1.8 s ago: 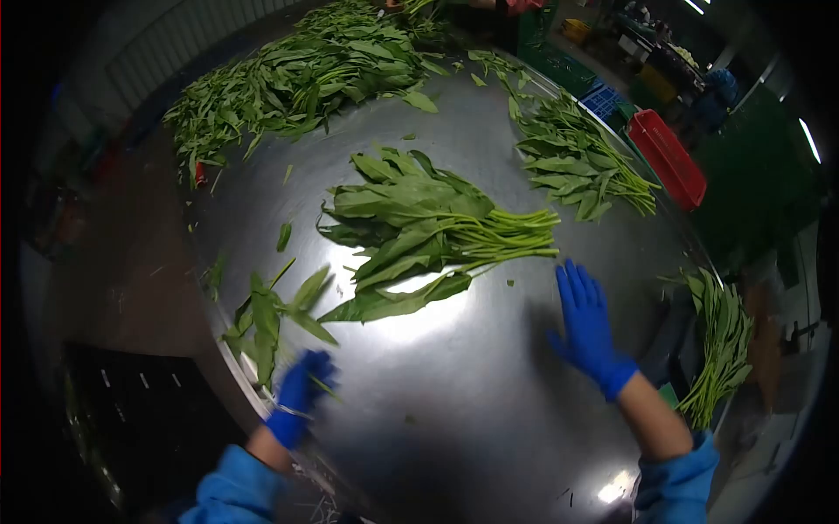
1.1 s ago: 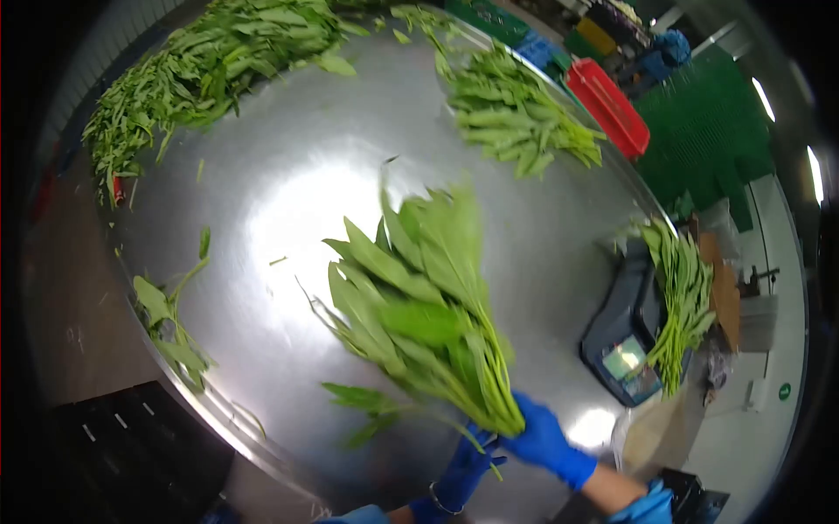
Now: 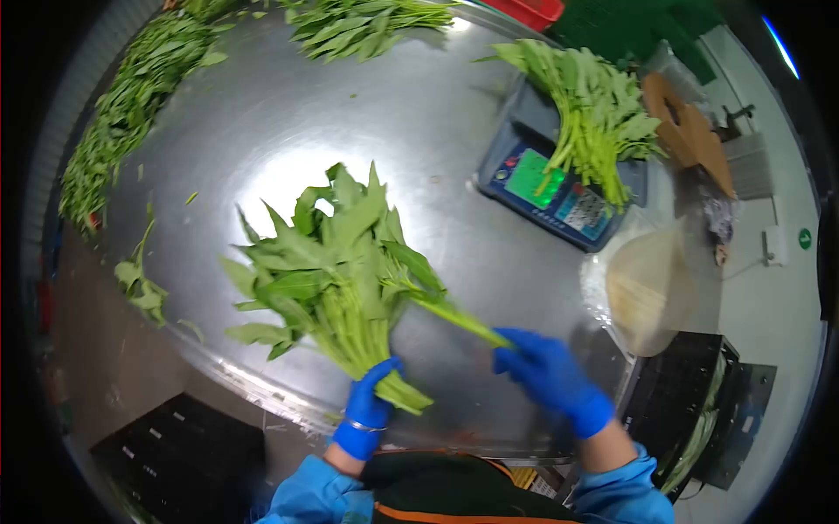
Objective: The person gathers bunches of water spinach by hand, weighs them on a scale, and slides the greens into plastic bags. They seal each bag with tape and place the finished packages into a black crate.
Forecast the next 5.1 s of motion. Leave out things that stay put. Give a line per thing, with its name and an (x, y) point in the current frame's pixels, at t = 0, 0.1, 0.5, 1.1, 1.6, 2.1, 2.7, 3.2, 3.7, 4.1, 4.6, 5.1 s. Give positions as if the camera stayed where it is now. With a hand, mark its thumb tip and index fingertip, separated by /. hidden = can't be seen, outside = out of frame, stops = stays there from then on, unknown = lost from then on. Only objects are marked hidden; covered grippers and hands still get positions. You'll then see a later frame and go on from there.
bunch of water spinach: (336, 288) (320, 281) (347, 258) (345, 255) (308, 245) (377, 326) (295, 155) (298, 147) stops
bunch of water spinach: (590, 115) (590, 115) (590, 115) (590, 115) (590, 115) (590, 115) (590, 115) (590, 115) (607, 112) (666, 319) (598, 355) (569, 387)
translucent yellowish plastic sheet: (652, 288) (652, 288) (652, 288) (652, 288) (652, 288) (652, 288) (647, 281) (614, 334) (559, 361) (559, 361) (559, 361) (531, 373)
leafy water spinach stalk: (439, 304) (516, 221) (629, 77) hidden hidden hidden hidden hidden hidden hidden hidden hidden
water spinach leaf: hidden hidden hidden (414, 240) (476, 314) hidden hidden hidden hidden hidden hidden hidden
left hand: (384, 365)/(387, 355) (365, 354)/(369, 341) (391, 321)/(397, 303) (391, 330)/(402, 318) (321, 283)/(336, 276) (316, 288)/(315, 282) (309, 185)/(280, 170) (590, 115)/(555, 116) (629, 135)/(591, 107) (631, 387)/(623, 350) (542, 391)/(536, 369) (582, 346)/(607, 338)
right hand: (507, 352)/(504, 328) (623, 294)/(617, 271) (636, 165)/(646, 143) (401, 289)/(403, 289) (473, 380)/(469, 379) (459, 436)/(455, 414) (638, 343)/(637, 340) (677, 347)/(671, 340) (620, 138)/(638, 132) (630, 391)/(650, 371) (625, 401)/(634, 393) (546, 442)/(529, 440)

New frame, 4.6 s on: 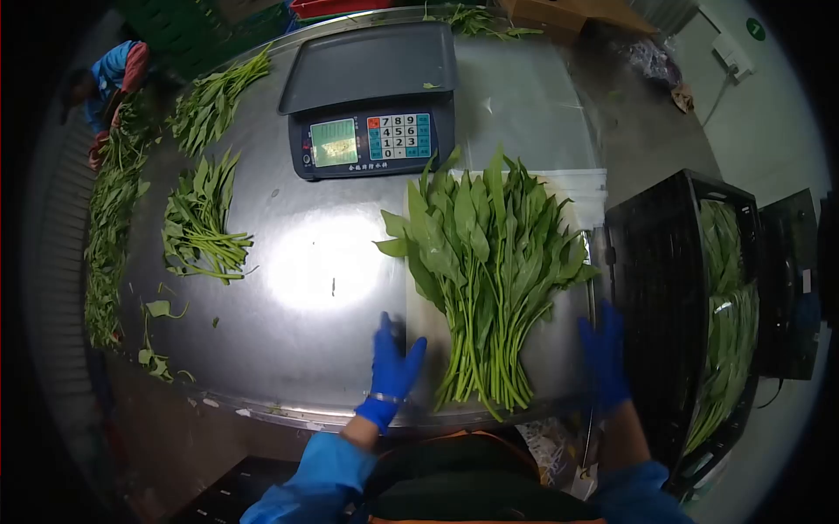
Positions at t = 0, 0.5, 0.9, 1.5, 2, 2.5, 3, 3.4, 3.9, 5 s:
bunch of water spinach: (485, 275) (450, 326) (436, 331) (453, 294) (595, 358) (607, 385) (541, 414) (505, 365) (516, 347) (623, 266)
translucent yellowish plastic sheet: (492, 321) (412, 322) (399, 315) (446, 284) (596, 356) (608, 384) (541, 415) (497, 354) (502, 327) (580, 279)
clear plastic bag: hidden hidden hidden hidden (523, 114) (533, 214) (543, 252) (521, 320) (523, 306) (553, 284)
left hand: (415, 339)/(396, 315) (408, 272)/(436, 250) (353, 396)/(360, 380) (437, 315)/(438, 300) (505, 160)/(500, 156) (512, 276)/(512, 262) (525, 274)/(524, 270) (494, 281)/(475, 271) (448, 360)/(445, 353) (495, 361)/(426, 145)
right hand: (584, 319)/(599, 305) (408, 396)/(389, 396) (463, 248)/(472, 237) (461, 343)/(455, 273) (598, 416)/(620, 383) (601, 444)/(634, 409) (541, 453)/(567, 415) (589, 342)/(587, 332) (545, 392)/(539, 387) unknown

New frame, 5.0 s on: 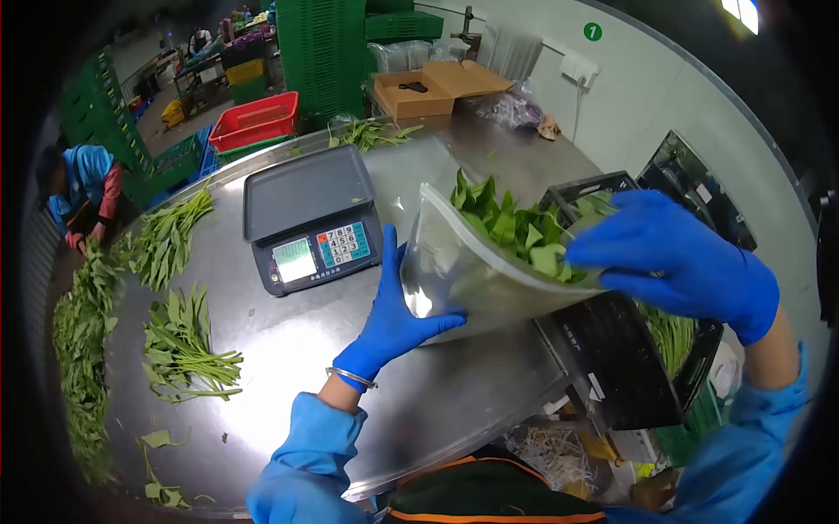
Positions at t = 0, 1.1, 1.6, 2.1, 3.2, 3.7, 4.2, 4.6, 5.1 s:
bunch of water spinach: (505, 249) (455, 315) (455, 315) (455, 315) (455, 315) (497, 268) (476, 360) (448, 385) (536, 312)
translucent yellowish plastic sheet: (492, 272) (461, 212) stops
clear plastic bag: (478, 282) (456, 320) (455, 326) (457, 330) (463, 323) (498, 275) (476, 360) (448, 385) (536, 312)
left hand: (464, 323)/(392, 228) (402, 396)/(386, 384) (399, 386)/(404, 390) (400, 403)/(402, 408) (402, 395)/(421, 382) (325, 262)/(350, 253) (314, 331)/(341, 338) (359, 450)/(365, 431) (370, 330)/(395, 300)
right hand: (615, 266)/(598, 246) (468, 314)/(468, 293) (411, 398)/(408, 388) (564, 504)/(568, 504) (555, 385)/(548, 378) (655, 270)/(654, 264) (649, 318)/(640, 311) (537, 443)/(541, 429) (681, 267)/(682, 248)

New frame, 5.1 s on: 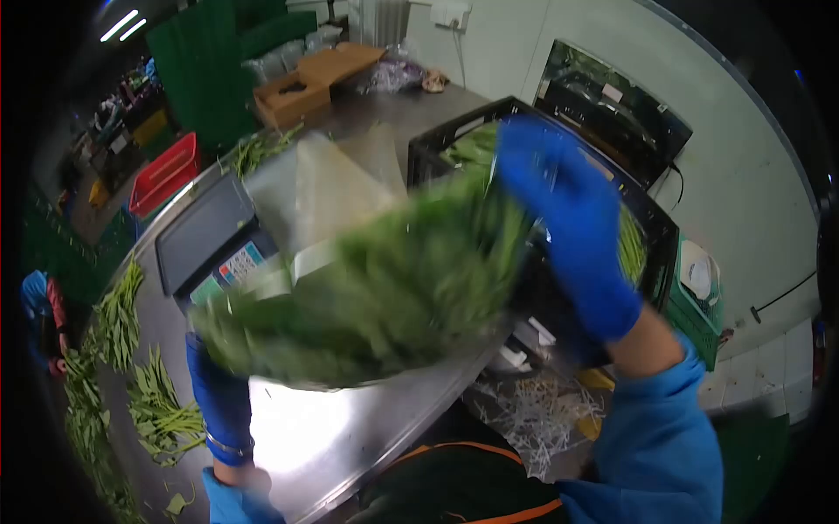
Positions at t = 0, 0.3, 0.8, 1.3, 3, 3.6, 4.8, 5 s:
bunch of water spinach: (163, 413) (163, 413) (163, 413) (163, 413) (163, 413) (163, 413) (159, 520) (131, 498)
bunch of water spinach: (374, 288) (564, 117) (530, 155) (506, 158) hidden hidden hidden hidden
bunch of water spinach: (118, 318) (118, 318) (118, 318) (118, 318) (118, 318) hidden (124, 174) (156, 139)
clear plastic bag: (374, 288) (564, 117) (530, 155) (506, 158) hidden hidden hidden hidden
left hand: (208, 353)/(225, 319) (544, 210)/(499, 153) (503, 191)/(499, 137) (456, 243)/(442, 210) unknown
right hand: (514, 179)/(510, 151) (646, 0)/(640, 1) (591, 139)/(596, 123) (532, 105)/(523, 96) unknown

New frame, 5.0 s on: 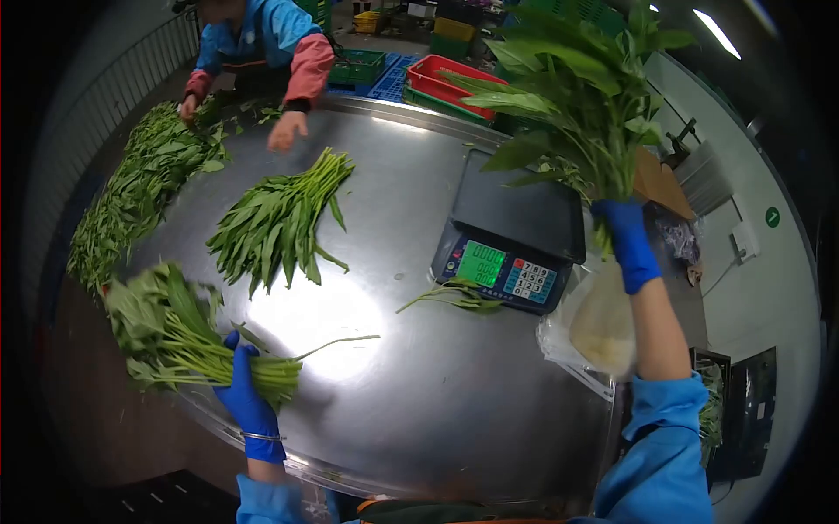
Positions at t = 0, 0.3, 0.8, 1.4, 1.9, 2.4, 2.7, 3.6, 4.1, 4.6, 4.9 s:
bunch of water spinach: (186, 338) (230, 281) (145, 363) (195, 403) (132, 399) (394, 360) (388, 370) (388, 375) (294, 393) (379, 339) (235, 318)
bunch of water spinach: (590, 111) (537, 162) (529, 186) stops
long thin water spinach stem: (321, 347) (321, 347) (321, 347) (321, 347) (305, 365) hidden hidden hidden hidden hidden hidden
small bunch of water spinach: hidden hidden hidden hidden hidden hidden hidden hidden (414, 357) (433, 359) (398, 378)
left hand: (241, 350)/(234, 337) (334, 335)/(317, 321) (204, 391)/(189, 378) (176, 406)/(184, 394) (139, 399)/(140, 373) (417, 422)/(422, 417) (412, 426)/(418, 421) (415, 438)/(412, 426) (333, 425)/(337, 423) (405, 415)/(394, 406) (269, 373)/(265, 368)
right hand: (597, 204)/(600, 197) (544, 224)/(560, 213) (419, 304)/(415, 298) (412, 317)/(411, 310) (358, 347)/(361, 341) (435, 428)/(427, 432) (435, 432)/(429, 425) (423, 451)/(424, 409) (446, 435)/(452, 397) (435, 438)/(439, 396) (493, 443)/(474, 405)

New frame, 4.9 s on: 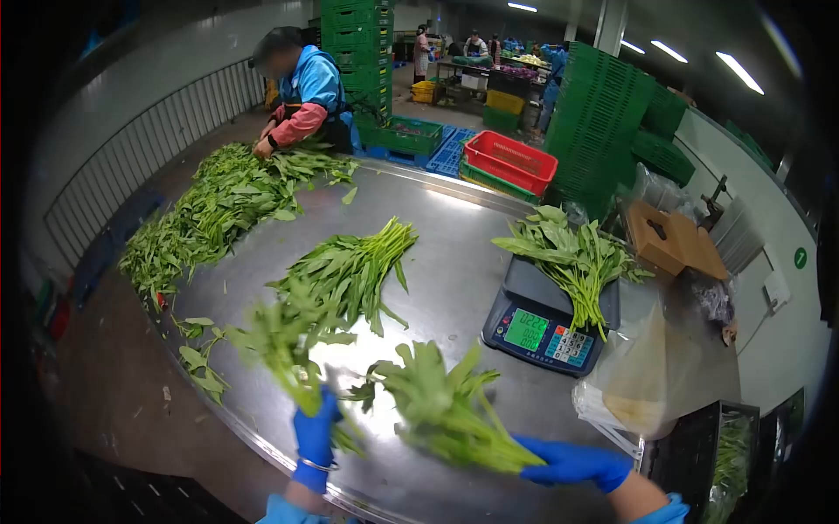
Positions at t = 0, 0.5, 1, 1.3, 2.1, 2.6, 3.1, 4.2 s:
bunch of water spinach: (291, 354) (286, 367) (384, 393) (385, 396) (361, 395) (353, 393) (436, 385) (315, 365)
small bunch of water spinach: (448, 413) (587, 175) hidden hidden hidden hidden hidden hidden
leafy water spinach stalk: hidden (344, 407) (430, 444) (425, 445) (427, 375) (438, 376) (616, 225) hidden
left hand: (334, 397)/(329, 394) (328, 401)/(321, 394) (416, 438)/(408, 431) (405, 451)/(398, 446) (398, 427)/(407, 423) (388, 437)/(388, 433) (372, 414)/(371, 415) (403, 343)/(382, 324)
right hand: (523, 472)/(509, 441) (636, 279)/(643, 238) (538, 363)/(542, 344) (444, 460)/(438, 451) (417, 443)/(416, 437) (440, 439)/(440, 426) (609, 276)/(616, 256) (660, 426)/(671, 425)

